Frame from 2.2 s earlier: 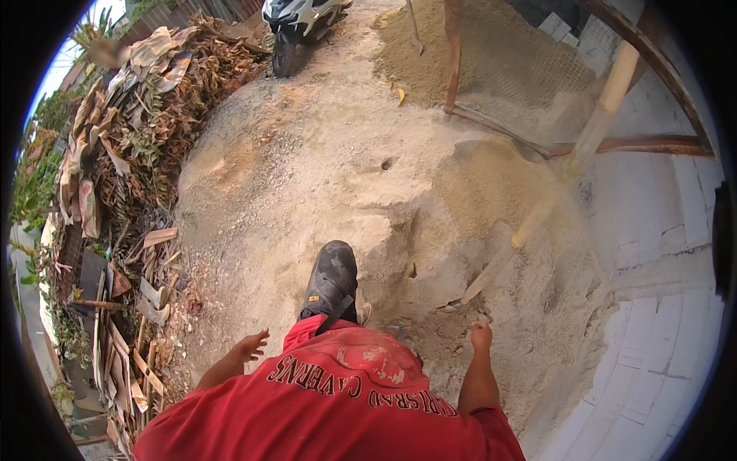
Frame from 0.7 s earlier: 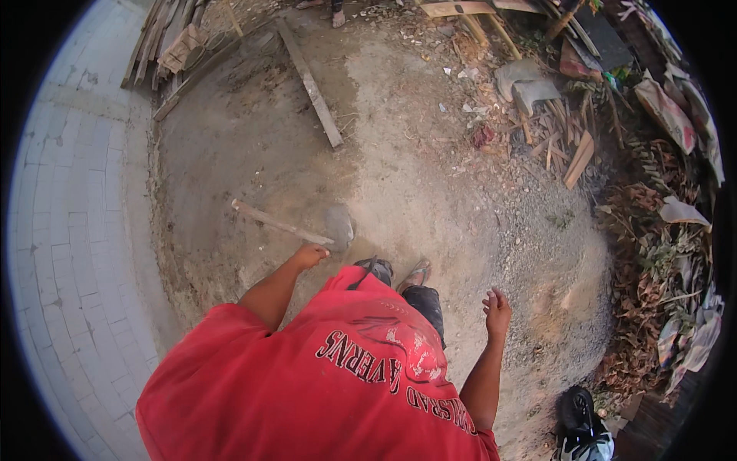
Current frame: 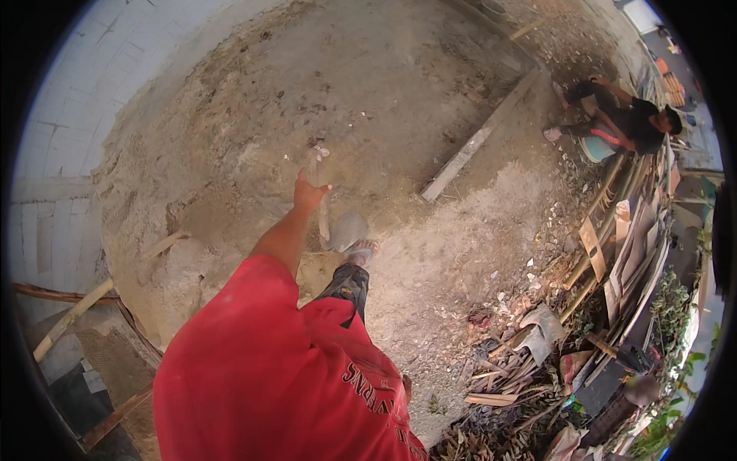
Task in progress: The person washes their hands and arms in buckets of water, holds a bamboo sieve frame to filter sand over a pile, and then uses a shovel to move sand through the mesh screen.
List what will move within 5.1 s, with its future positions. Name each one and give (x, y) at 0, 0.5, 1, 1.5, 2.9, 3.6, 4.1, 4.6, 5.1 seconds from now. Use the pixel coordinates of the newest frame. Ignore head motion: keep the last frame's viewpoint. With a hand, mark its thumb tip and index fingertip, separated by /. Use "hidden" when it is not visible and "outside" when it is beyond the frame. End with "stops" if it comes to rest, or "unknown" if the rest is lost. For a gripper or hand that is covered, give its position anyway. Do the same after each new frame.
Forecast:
wooden-handled hoe: (326, 213) (337, 221) (362, 301) (356, 357) hidden (245, 411) (223, 418) (210, 426) (189, 431)
left hand: (329, 187)/(305, 169) (372, 214)/(362, 199) (381, 325)/(358, 315) (342, 450)/(323, 430) (323, 457)/(326, 453) outside outside outside (194, 456)/(196, 453)
right hand: (399, 378)/(406, 375) (423, 308)/(428, 304) (435, 307)/(437, 304) (377, 320)/(370, 321) (291, 379)/(295, 373) (242, 420)/(244, 416) (223, 427)/(224, 422) (212, 435)/(214, 434) (189, 441)/(193, 440)

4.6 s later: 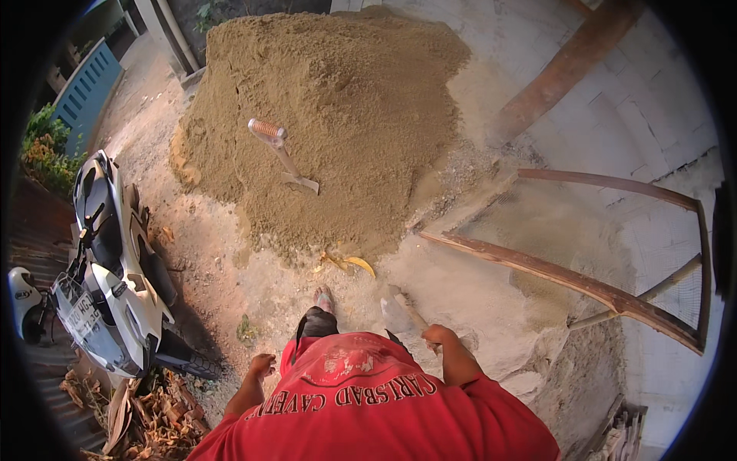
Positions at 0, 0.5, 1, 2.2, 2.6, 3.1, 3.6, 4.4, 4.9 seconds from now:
wooden-handled hoe: (412, 315) (428, 275) (411, 127) (472, 36) (479, 55) (477, 80) (478, 42) outside (544, 35)
left hand: (274, 354)/(275, 356) (354, 245)/(354, 249) (415, 133)/(415, 143) (476, 39)/(476, 41) (491, 57)/(481, 62) (484, 93)/(479, 97) (485, 22)/(477, 31) outside (565, 30)/(567, 30)
right hand: (422, 337)/(426, 343) (431, 293)/(432, 302) (421, 144)/(418, 143) (480, 67)/(476, 78) (471, 53)/(472, 56) (471, 75)/(474, 77) (465, 52)/(467, 55) outside/(390, 4) (522, 45)/(525, 49)

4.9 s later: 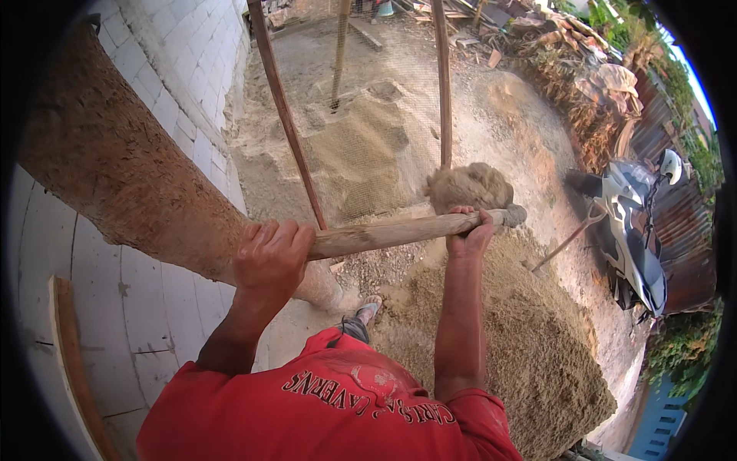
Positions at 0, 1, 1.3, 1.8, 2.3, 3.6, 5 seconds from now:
wooden-handled hoe: (415, 229) (386, 441) outside (448, 415) outside (409, 359) outside
left hand: (308, 241)/(306, 235) (385, 387)/(395, 381) (410, 441)/(414, 440) (438, 402)/(440, 391) outside (324, 346)/(332, 332) outside
right hand: (485, 207)/(474, 208) (389, 460)/(387, 458) outside (450, 412)/(445, 410) outside/(482, 460) (451, 356)/(447, 356) (489, 453)/(486, 448)

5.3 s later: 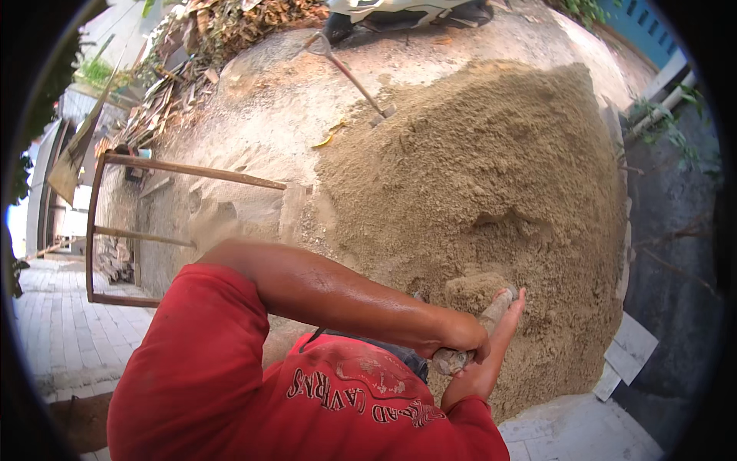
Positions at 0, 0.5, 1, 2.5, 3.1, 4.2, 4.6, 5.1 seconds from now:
wooden-handled hoe: (486, 323) (324, 297) (198, 300) (439, 252) (439, 306) (277, 291) (367, 343) (563, 311)
left hand: (488, 356)/(478, 363) (243, 357)/(265, 359) (196, 372)/(190, 363) (405, 305)/(400, 301) (396, 336)/(394, 339) (249, 365)/(247, 355) (288, 352)/(289, 347) (448, 319)/(462, 304)
right hand: (500, 300)/(490, 298) (396, 205)/(408, 207) (208, 237)/(210, 240) (448, 231)/(447, 234) (480, 270)/(479, 269) (309, 213)/(309, 224) (442, 333)/(445, 331) (605, 291)/(610, 295)

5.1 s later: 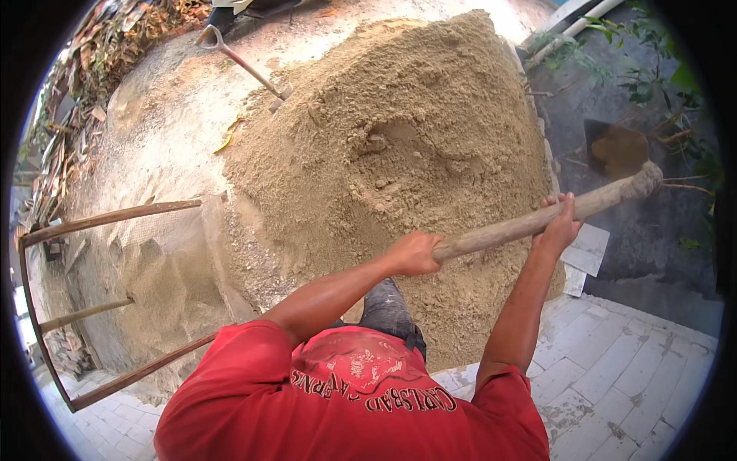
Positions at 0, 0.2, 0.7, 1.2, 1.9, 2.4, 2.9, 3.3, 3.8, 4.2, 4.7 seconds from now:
wooden-handled hoe: (536, 222) (487, 179) (444, 198) (450, 259) (170, 369) (263, 316) (422, 302) (476, 247) (459, 240) (453, 239) (169, 349)
left hand: (431, 266)/(436, 248) (418, 229)/(416, 216) (459, 229)/(453, 235) (461, 293)/(453, 304) (236, 453)/(208, 433) (251, 408)/(243, 395) (324, 346)/(330, 334) (417, 274)/(416, 264) (473, 263)/(467, 259) (451, 287)/(452, 285) (228, 449)/(215, 419)
right hand: (567, 195)/(571, 198) (496, 162)/(499, 168) (439, 174)/(436, 177) (477, 215)/(470, 213) (109, 239)/(111, 246) (277, 218)/(281, 227) (493, 265)/(491, 268) (490, 235)/(484, 240) (464, 219)/(457, 223) (453, 187)/(447, 193) (121, 219)/(126, 227)

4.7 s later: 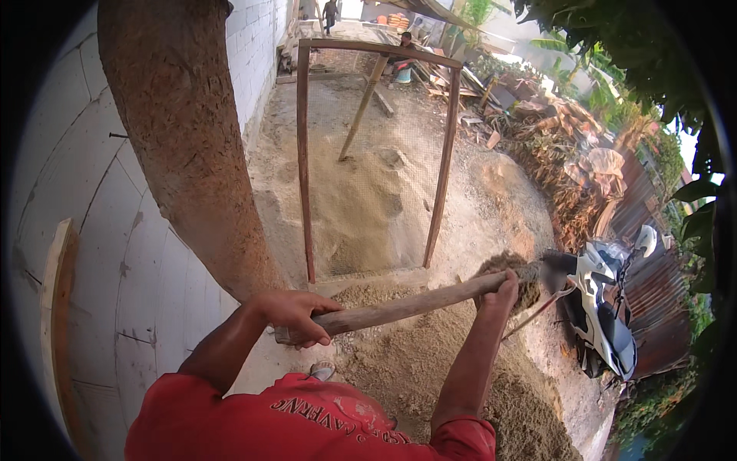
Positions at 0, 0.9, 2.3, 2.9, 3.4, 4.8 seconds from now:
wooden-handled hoe: (426, 302) (387, 449) outside (487, 394) (426, 292) outside
left hand: (328, 345)/(346, 326) (368, 395)/(374, 394) outside (417, 373)/(412, 369) (319, 285)/(328, 265) outside/(414, 456)
right hand: (511, 270)/(503, 271) outside outside (532, 386)/(524, 383) (493, 285)/(482, 289) outside

